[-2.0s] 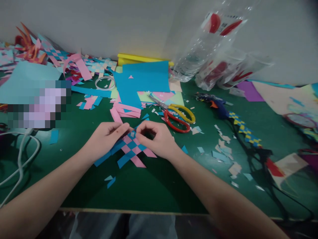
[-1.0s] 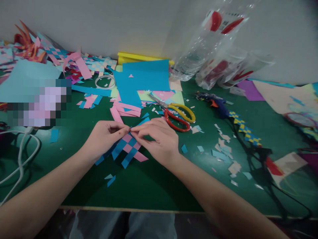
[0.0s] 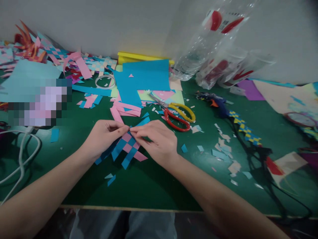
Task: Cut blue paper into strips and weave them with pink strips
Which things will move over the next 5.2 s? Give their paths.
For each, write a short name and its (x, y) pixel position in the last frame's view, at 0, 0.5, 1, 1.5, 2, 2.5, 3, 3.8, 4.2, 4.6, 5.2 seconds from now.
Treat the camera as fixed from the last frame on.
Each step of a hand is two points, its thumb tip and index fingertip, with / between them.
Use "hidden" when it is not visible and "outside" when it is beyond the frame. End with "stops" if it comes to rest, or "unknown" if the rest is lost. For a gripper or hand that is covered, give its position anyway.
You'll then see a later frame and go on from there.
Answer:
left hand: (131, 128)/(132, 131) (130, 127)/(131, 130) (131, 129)/(130, 133) (130, 128)/(131, 131) (131, 131)/(130, 134) (131, 130)/(128, 135) (130, 128)/(128, 134) (134, 133)/(132, 129) stops
right hand: (136, 133)/(133, 139) (136, 134)/(132, 140) (136, 133)/(132, 140) (135, 135)/(132, 139) (136, 133)/(132, 140) (135, 135)/(133, 138) (136, 133)/(133, 137) (137, 131)/(134, 135) (136, 131)/(134, 133) (136, 130)/(131, 130) (136, 130)/(131, 129)

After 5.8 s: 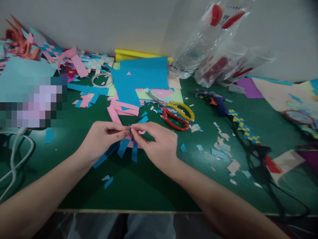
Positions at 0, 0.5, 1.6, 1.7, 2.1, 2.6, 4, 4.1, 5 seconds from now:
left hand: (133, 133)/(131, 132) (131, 132)/(130, 131) (131, 132)/(131, 130) (132, 132)/(131, 130) (132, 132)/(131, 130) (132, 132)/(131, 131) (126, 123)/(124, 123) (126, 123)/(124, 124) (115, 113)/(122, 111)
right hand: (134, 129)/(129, 130) (133, 129)/(129, 129) (135, 129)/(130, 129) (135, 129)/(130, 129) (135, 128)/(130, 128) (136, 128)/(132, 127) (152, 114)/(148, 119) (144, 120)/(140, 123) (135, 125)/(136, 131)

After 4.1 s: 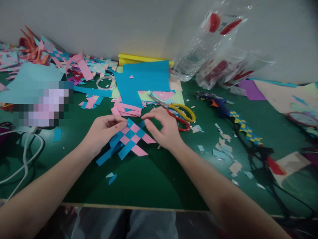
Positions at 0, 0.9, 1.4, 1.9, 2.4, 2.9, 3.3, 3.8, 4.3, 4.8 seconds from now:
left hand: (130, 123)/(128, 124) (119, 113)/(125, 112) (100, 80)/(100, 78) (105, 77)/(102, 82) (128, 97)/(127, 100) (136, 121)/(134, 125) (135, 121)/(135, 126) (130, 133)/(126, 126) (132, 129)/(129, 128) (134, 126)/(131, 130)
right hand: (147, 120)/(142, 123) (138, 125)/(139, 130) (137, 125)/(138, 131) (136, 124)/(137, 131) (136, 124)/(135, 129) (138, 124)/(133, 122) (138, 125)/(133, 126) (139, 122)/(135, 124) (136, 126)/(134, 126) (138, 124)/(136, 125)

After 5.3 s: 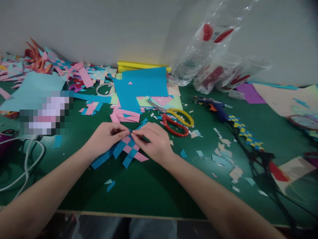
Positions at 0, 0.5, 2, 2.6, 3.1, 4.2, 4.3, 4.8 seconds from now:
left hand: (131, 132)/(131, 136) (130, 133)/(134, 133) (132, 132)/(133, 135) (131, 135)/(134, 135) (131, 135)/(134, 136) (130, 137)/(132, 140) stops

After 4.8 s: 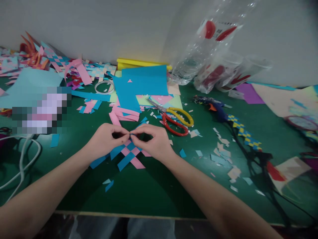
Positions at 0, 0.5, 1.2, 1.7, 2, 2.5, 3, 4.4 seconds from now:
blue and pink woven paper piece: (129, 149) (130, 147) (115, 118) (98, 104) (97, 97) (96, 100) stops
long blue paper strip: (100, 160) (100, 160) (100, 160) (100, 160) (100, 160) (117, 148) (122, 122) (131, 86)
folded pink paper strip: (115, 119) (115, 119) (115, 119) (115, 119) (115, 119) (115, 119) (118, 131) (117, 129)
left hand: (129, 137)/(131, 141) (130, 132)/(131, 138) (105, 105)/(103, 109) (86, 93)/(85, 101) (89, 96)/(83, 102) (116, 125)/(119, 115) (116, 126)/(116, 113) (119, 123)/(116, 113)
right hand: (133, 136)/(129, 136) (134, 133)/(132, 136) (146, 121)/(142, 119) (148, 119)/(144, 117) (148, 119)/(144, 117) (132, 137)/(128, 134) (146, 125)/(145, 125) (152, 111)/(153, 110)

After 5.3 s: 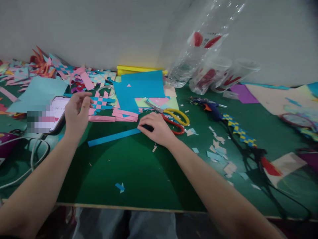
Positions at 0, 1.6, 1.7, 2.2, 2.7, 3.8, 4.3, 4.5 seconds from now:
long blue paper strip: (115, 137) (90, 139) (86, 138) (121, 131) (125, 132) (125, 134) (89, 137) (88, 137)
red and yellow handled scissors: (165, 114) (177, 111) (174, 112) (162, 131) (159, 135) stops
left hand: (90, 99)/(95, 96) (133, 150)/(138, 131) (129, 140)/(133, 125) (123, 132)/(128, 127) (122, 132)/(129, 131) (123, 134)/(132, 133) (126, 139)/(135, 132) (127, 140)/(135, 132)
right hand: (140, 125)/(139, 127) (171, 119)/(180, 105) (167, 121)/(176, 107) (164, 140)/(161, 125) (162, 145)/(157, 129) (166, 141)/(159, 128) (166, 141)/(159, 130) (168, 142)/(160, 131)

